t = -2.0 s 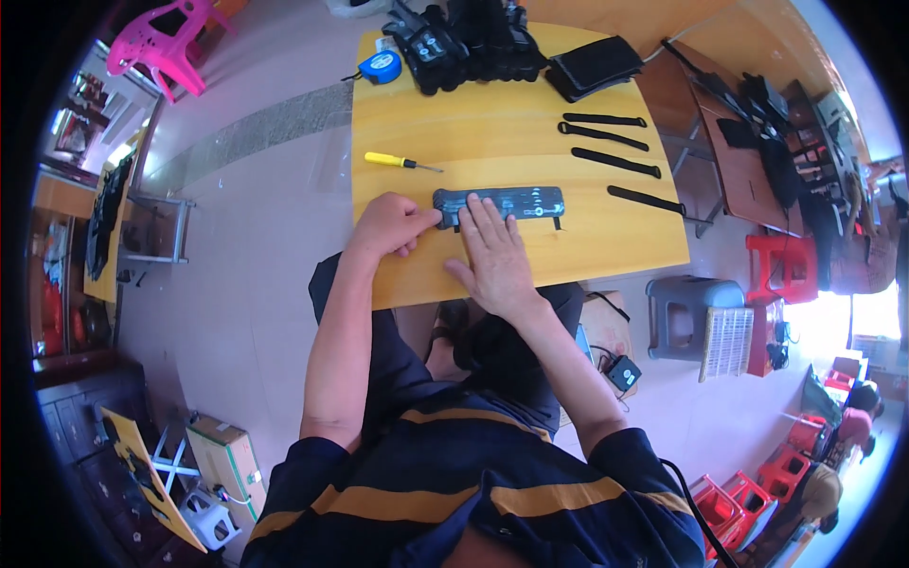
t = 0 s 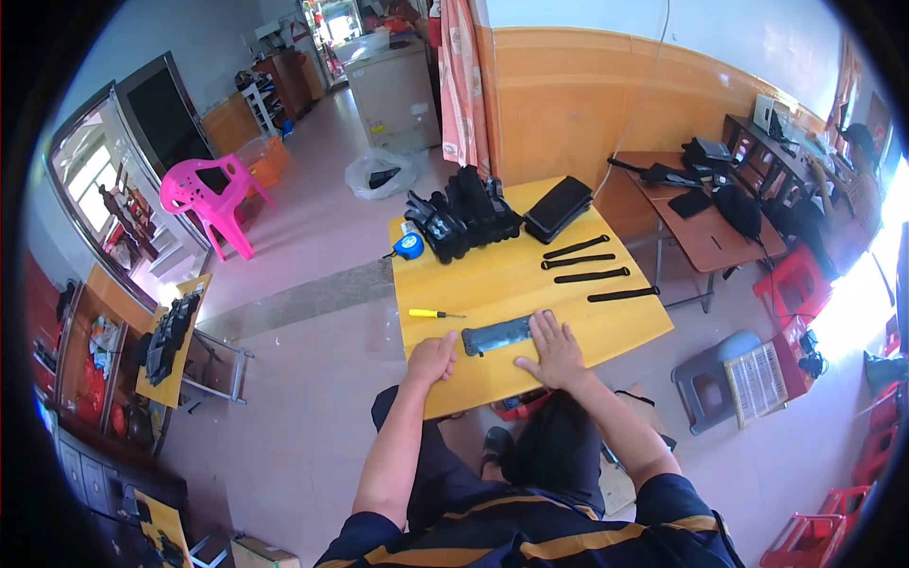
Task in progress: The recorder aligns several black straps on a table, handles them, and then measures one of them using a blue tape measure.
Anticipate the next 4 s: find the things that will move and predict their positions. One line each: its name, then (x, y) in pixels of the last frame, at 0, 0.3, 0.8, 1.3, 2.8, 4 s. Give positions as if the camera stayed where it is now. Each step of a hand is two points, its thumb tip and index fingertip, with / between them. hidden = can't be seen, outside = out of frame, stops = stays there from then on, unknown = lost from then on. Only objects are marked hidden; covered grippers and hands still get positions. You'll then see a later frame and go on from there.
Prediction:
black strap with white logo: (623, 294) (623, 294) (623, 294) (621, 298) (527, 390) (517, 350)
left hand: (454, 332)/(452, 361) (451, 329)/(452, 359) (451, 332)/(452, 361) (449, 335)/(450, 360) (501, 400)/(500, 405) (470, 358)/(470, 364)
right hand: (516, 360)/(535, 317) (486, 372)/(501, 325) (500, 370)/(514, 326) (613, 304)/(617, 290) (568, 371)/(562, 356) (570, 336)/(571, 346)

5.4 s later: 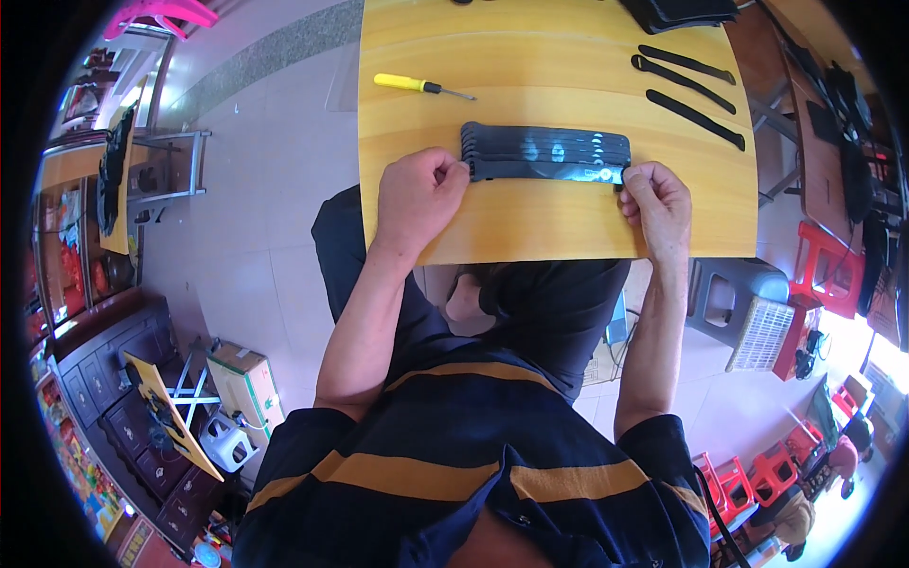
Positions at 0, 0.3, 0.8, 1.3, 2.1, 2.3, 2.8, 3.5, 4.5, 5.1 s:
black strap with white logo: (547, 170) (545, 170) (543, 170) (544, 171) (545, 168) (546, 166) (542, 151) (546, 152) (550, 165) (549, 157)
left hand: (460, 166)/(454, 175) (461, 167)/(456, 175) (462, 166)/(457, 176) (460, 169)/(454, 179) (462, 165)/(455, 173) (469, 164)/(460, 173) (469, 149)/(455, 155) (473, 150)/(461, 157) (483, 192)/(492, 152) (518, 223)/(498, 148)
right hand: (627, 170)/(624, 182) (626, 169)/(624, 182) (624, 168)/(622, 181) (622, 168)/(620, 182) (620, 162)/(623, 175) (620, 159)/(626, 173) (617, 146)/(636, 137) (504, 204)/(536, 138) (508, 208)/(531, 152) (562, 216)/(615, 161)

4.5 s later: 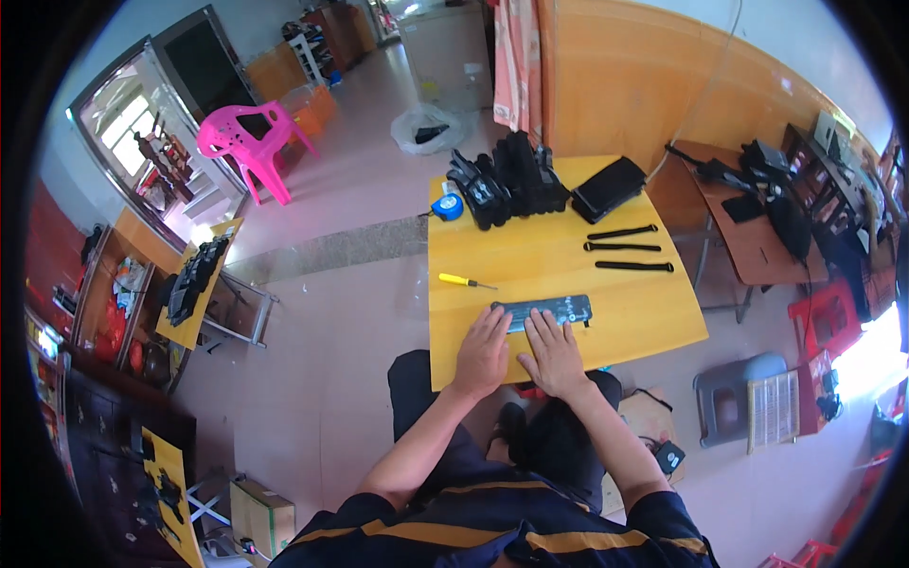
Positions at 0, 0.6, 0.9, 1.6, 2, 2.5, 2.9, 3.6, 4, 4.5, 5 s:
black strap with white logo: (633, 266) (633, 266) (633, 266) (633, 266) (633, 266) (639, 278) (614, 288) (542, 375) (540, 377) (541, 378) (537, 342)
left hand: (503, 344)/(506, 318) (528, 367)/(510, 320) (522, 371)/(506, 321) (514, 367)/(500, 318) (518, 366)/(504, 319) (519, 358)/(506, 316) (521, 357)/(503, 317) (519, 374)/(518, 375) (512, 377)/(509, 378) (523, 378)/(519, 379) (496, 346)/(499, 351)
right hand: (521, 358)/(531, 320) (556, 356)/(584, 313) unknown

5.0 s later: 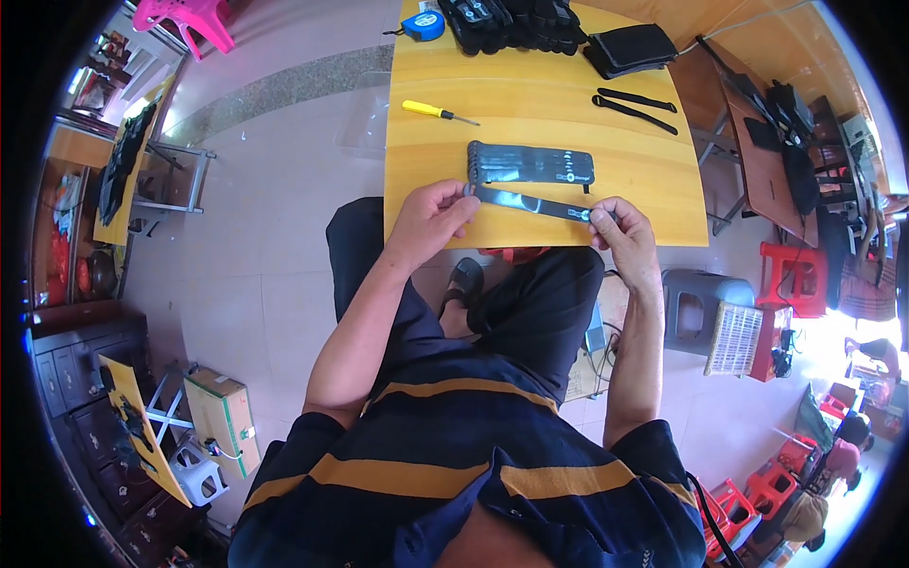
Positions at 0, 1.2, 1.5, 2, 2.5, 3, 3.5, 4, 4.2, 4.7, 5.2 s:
black strap with white logo: (528, 203) (529, 180) stops
left hand: (474, 200)/(477, 207) (464, 177)/(457, 189) (466, 177)/(460, 192) (466, 177)/(460, 191) (467, 179)/(461, 191) (466, 181)/(459, 192) (462, 180)/(455, 189) (463, 179)/(456, 189) (464, 180)/(456, 190) stops
right hand: (593, 210)/(591, 218) (583, 183)/(579, 187) (581, 183)/(579, 189) (581, 184)/(579, 190) (580, 184)/(579, 191) (579, 182)/(578, 191) (577, 180)/(579, 193) (577, 178)/(581, 192) (577, 178)/(583, 193) stops

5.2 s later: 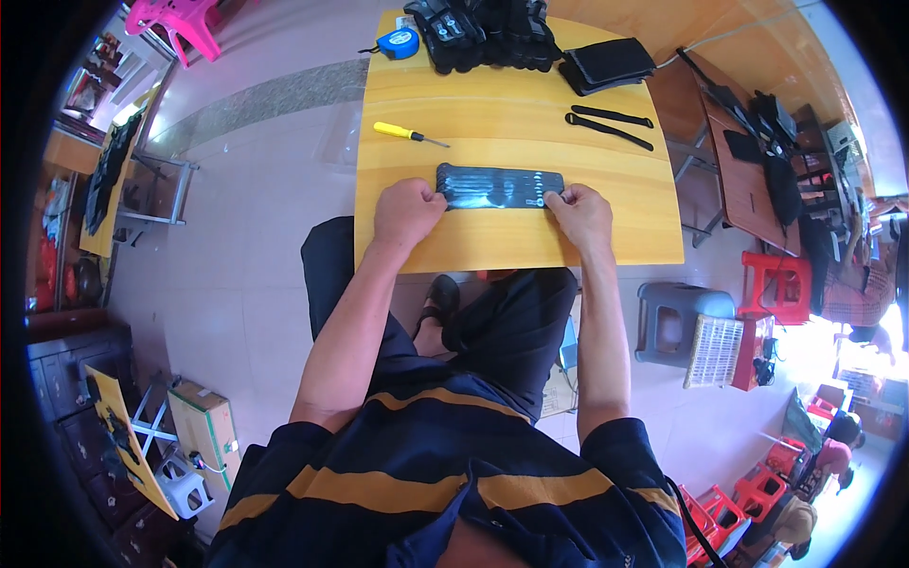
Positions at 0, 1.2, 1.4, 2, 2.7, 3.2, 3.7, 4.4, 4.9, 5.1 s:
black strap with white logo: (609, 129) (609, 129) (609, 129) (609, 129) (609, 129) (609, 129) (609, 129) (608, 174) (486, 220) (482, 243)
left hand: (440, 199)/(430, 208) (462, 240)/(449, 187) (465, 243)/(451, 187) (452, 234)/(447, 181) (462, 233)/(451, 179) (460, 238)/(451, 182) (458, 251)/(448, 193) (465, 249)/(456, 194) (462, 199)/(473, 224) (458, 220)/(459, 227)
right hand: (548, 196)/(562, 208) (462, 253)/(488, 196) (512, 242)/(550, 195) (419, 253)/(451, 183) (530, 219)/(578, 183) (462, 230)/(497, 174) (579, 152)/(593, 130) (592, 154)/(599, 152) (496, 223)/(497, 216) (484, 250)/(489, 245)

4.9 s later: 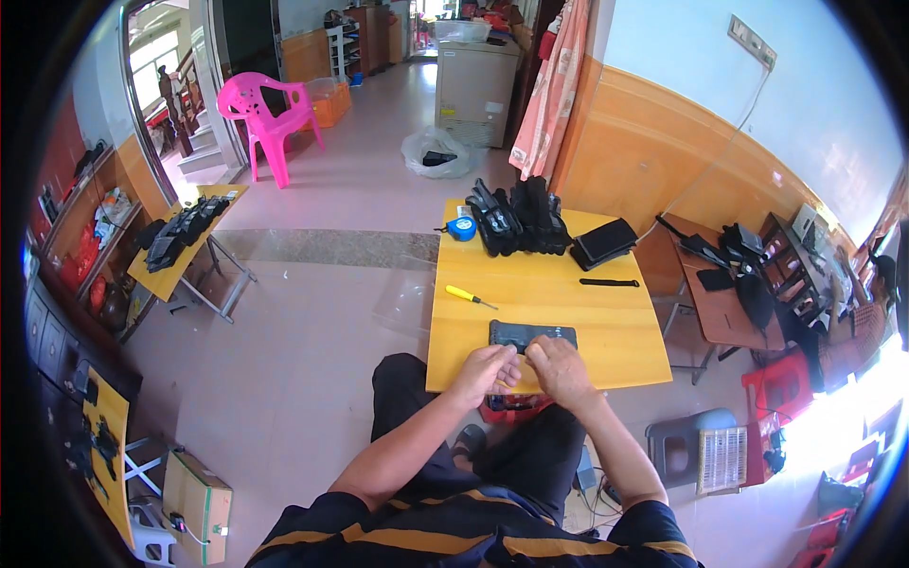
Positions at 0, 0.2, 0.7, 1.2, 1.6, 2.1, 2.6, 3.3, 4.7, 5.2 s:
left hand: (510, 346)/(515, 365) (506, 361)/(505, 368) (495, 357)/(494, 362) (490, 361)/(490, 368) (486, 358)/(482, 363) stops
right hand: (532, 363)/(533, 358) (524, 381)/(528, 376) (557, 386)/(560, 385) (578, 365)/(576, 373) (575, 360)/(576, 367) stops

